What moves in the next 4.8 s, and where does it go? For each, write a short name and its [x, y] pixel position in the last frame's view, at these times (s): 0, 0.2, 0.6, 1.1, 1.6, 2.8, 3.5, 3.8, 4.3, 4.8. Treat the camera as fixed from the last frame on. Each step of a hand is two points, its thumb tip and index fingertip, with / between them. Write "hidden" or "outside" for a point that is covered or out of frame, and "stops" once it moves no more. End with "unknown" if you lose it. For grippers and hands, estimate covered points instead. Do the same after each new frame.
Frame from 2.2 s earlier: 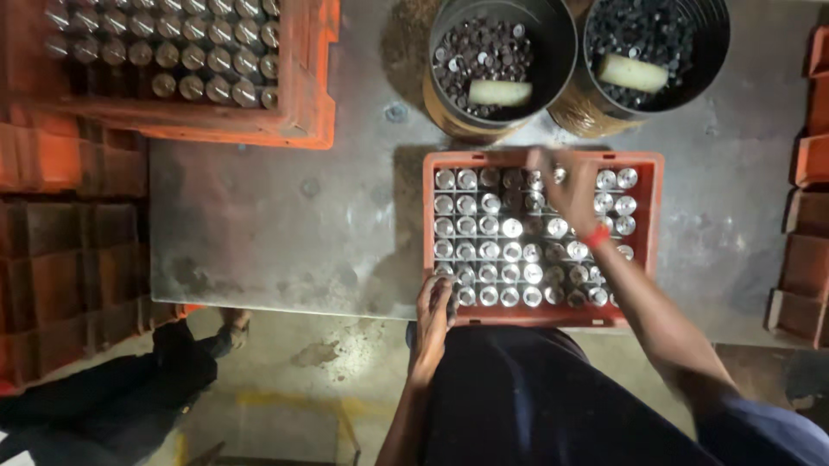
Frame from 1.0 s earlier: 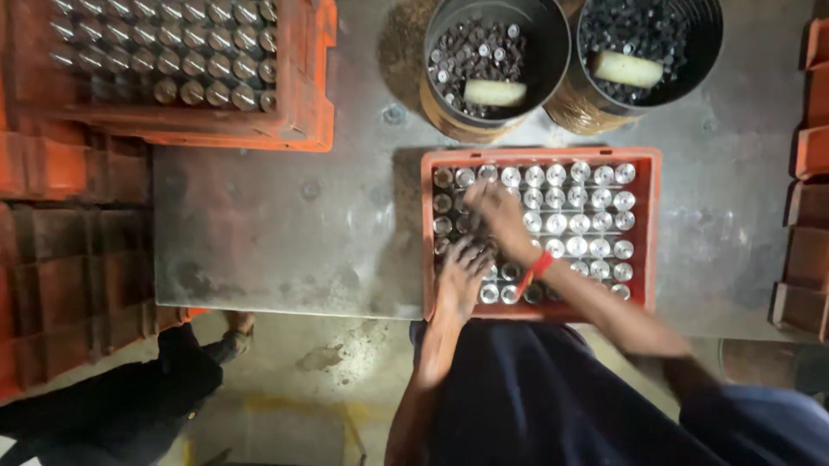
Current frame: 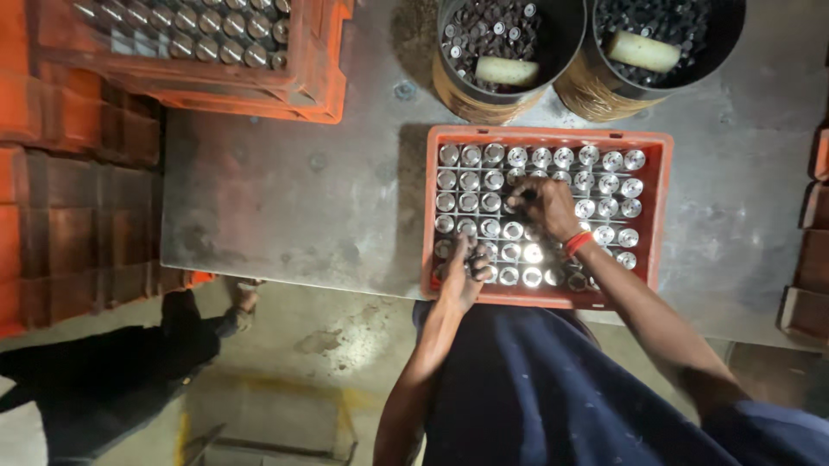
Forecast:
handful of small dark metal discs: [475, 263] [486, 257] [463, 257] [487, 256] [485, 250] [432, 277] [480, 281] [517, 272] [500, 274] [520, 280]
left hand: [459, 236]/[472, 244] [473, 230]/[483, 238] [453, 236]/[467, 238] [483, 231]/[487, 233] [480, 229]/[489, 231] [418, 261]/[430, 254] [475, 258]/[482, 257] [520, 257]/[516, 247] [497, 247]/[504, 255] [528, 255]/[533, 259]
right hand: [510, 196]/[514, 188] [494, 235]/[491, 222] [514, 179]/[520, 172] [492, 237]/[485, 223] [519, 198]/[526, 197] [501, 218]/[482, 215] [529, 251]/[531, 246] [531, 268]/[525, 250] [547, 258]/[547, 251] [569, 264]/[572, 252]

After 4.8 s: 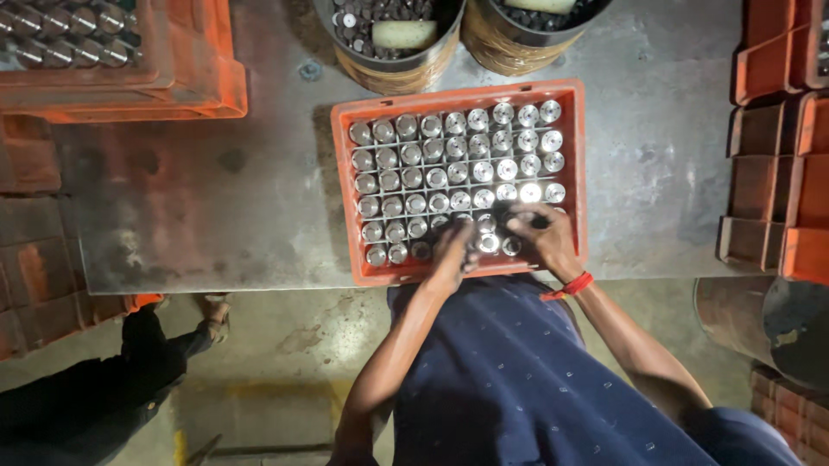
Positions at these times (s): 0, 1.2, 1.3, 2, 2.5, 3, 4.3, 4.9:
handful of small dark metal discs: [466, 250] [477, 245] [485, 246] [472, 243] [466, 250] [420, 248] [427, 227] [438, 208]
left hand: [470, 223]/[477, 226] [479, 219]/[486, 220] [492, 224]/[503, 211] [468, 219]/[473, 222] [457, 223]/[464, 230] [419, 225]/[423, 224] [420, 206]/[433, 203] [436, 189]/[435, 178]
right hand: [511, 226]/[514, 213] [525, 216]/[534, 208] [531, 215]/[535, 204] [549, 212]/[556, 201] [471, 244]/[470, 237] [466, 195]/[472, 187] [470, 165]/[475, 152] [447, 195]/[442, 186]

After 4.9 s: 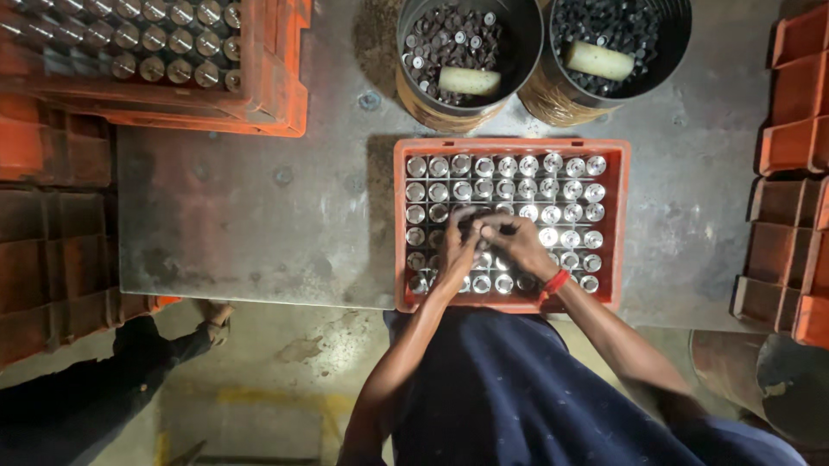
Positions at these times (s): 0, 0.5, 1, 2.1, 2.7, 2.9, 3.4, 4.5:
handful of small dark metal discs: [475, 242] [462, 254] [487, 265] [454, 298] [472, 282] [477, 279] [508, 264] [520, 270]
left hand: [476, 225]/[474, 213] [458, 235]/[465, 232] [489, 244]/[488, 233] [442, 279]/[452, 284] [464, 258]/[470, 265] [475, 255]/[483, 256] [512, 252]/[512, 241] [521, 246]/[508, 244]
right hand: [484, 230]/[479, 220] [503, 154]/[510, 150] [499, 259]/[495, 260] [483, 254]/[486, 249] [536, 236]/[539, 226] [535, 245]/[539, 235] [518, 257]/[515, 245] [549, 265]/[550, 253]

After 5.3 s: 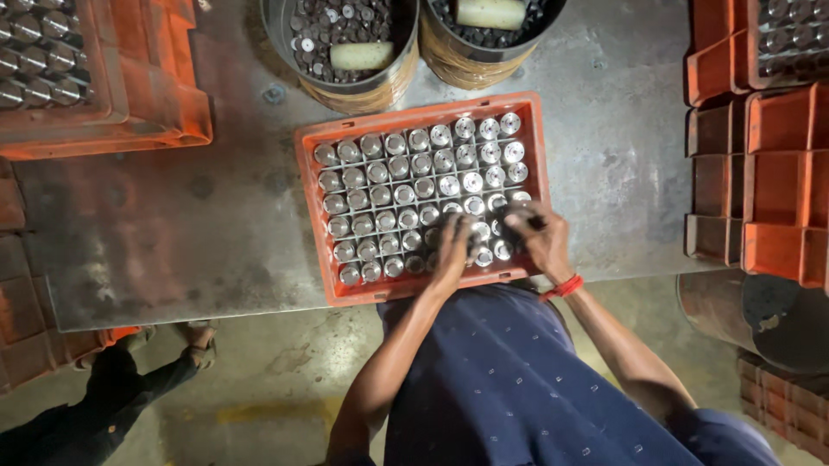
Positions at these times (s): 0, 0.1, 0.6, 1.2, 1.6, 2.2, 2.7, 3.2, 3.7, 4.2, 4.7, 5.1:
handful of small dark metal discs: hidden hidden hidden hidden hidden hidden [357, 37] [380, 173] [398, 245] [398, 242] [436, 246] [441, 241]
left hand: [468, 217]/[475, 217] [456, 220]/[460, 217] [462, 225]/[469, 211] [409, 226]/[418, 228] [399, 224]/[411, 223] [375, 234]/[378, 231] [342, 228]/[349, 229] [368, 208]/[384, 194] [389, 223]/[404, 228] [383, 220]/[395, 225] [427, 222]/[441, 226] [437, 211]/[446, 221]
right hand: [510, 221]/[513, 208] [522, 214]/[526, 202] [478, 234]/[469, 220] [454, 177]/[456, 167] [456, 173]/[460, 161] [439, 41]/[440, 36] [329, 20]/[349, 39] [360, 149]/[365, 151] [452, 149]/[458, 142] [435, 155]/[438, 146] [438, 237]/[433, 226] [476, 203]/[479, 192]

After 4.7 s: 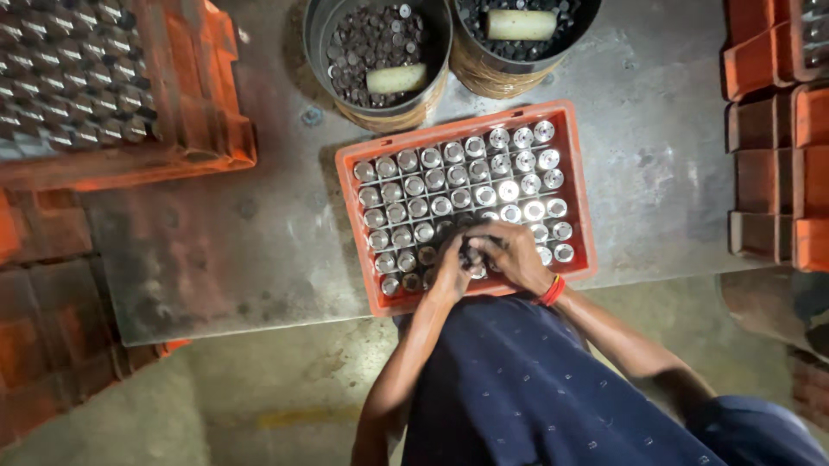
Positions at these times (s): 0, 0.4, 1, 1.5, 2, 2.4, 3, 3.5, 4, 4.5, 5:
handful of small dark metal discs: [470, 254] [476, 249] [469, 247] [462, 236] [481, 228] [458, 227] [490, 230] [491, 245] [500, 236] [502, 233] [503, 224]
left hand: [460, 231]/[474, 234] [471, 220]/[481, 229] [458, 221]/[470, 231] [450, 216]/[462, 225] [480, 207]/[489, 200] [447, 210]/[459, 212] [487, 213]/[483, 201] [472, 225]/[485, 236] [492, 212]/[504, 226] [488, 210]/[496, 209] [493, 198]/[493, 196]
right hand: [475, 246]/[470, 236] [510, 211]/[513, 200] [502, 178]/[503, 173] [501, 164]/[504, 156] [490, 218]/[477, 216] [504, 147]/[506, 138] [504, 219]/[500, 211] [517, 166]/[522, 162] [524, 199]/[518, 189] [521, 154]/[523, 147] [520, 177]/[518, 170]

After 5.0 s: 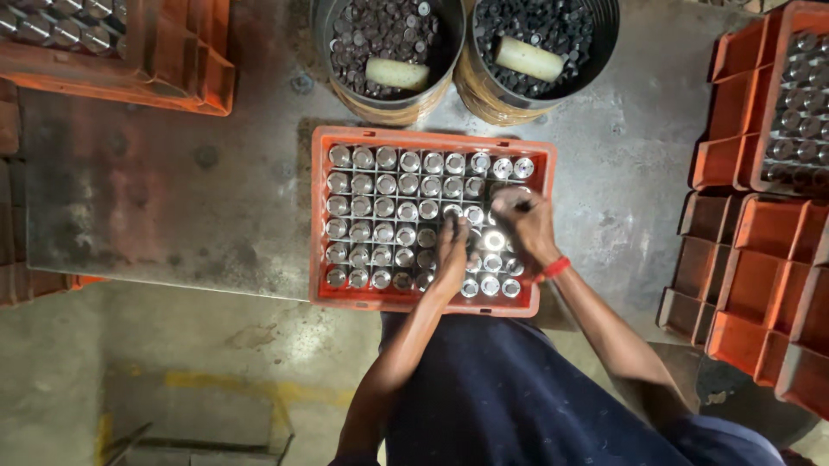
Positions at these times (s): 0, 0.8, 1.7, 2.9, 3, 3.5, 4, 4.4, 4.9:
cream plastic cylinder: [528, 58] [528, 58] [528, 58] [528, 58] [528, 58] [558, 33] [529, 262] [530, 289] [532, 241]
left hand: [462, 219]/[462, 216] [476, 235]/[483, 227] [469, 232]/[471, 226] [429, 239]/[432, 233] [394, 243]/[388, 233] [338, 246]/[307, 242] [331, 216]/[294, 209] [319, 230]/[297, 211] [285, 252]/[279, 247]
right hand: [492, 205]/[492, 199] [520, 224]/[524, 213] [520, 202]/[527, 195] [538, 142]/[546, 142] [576, 105]/[577, 105] [532, 52]/[564, 17] [518, 262]/[555, 224] [512, 297]/[520, 283] [515, 248]/[522, 228]

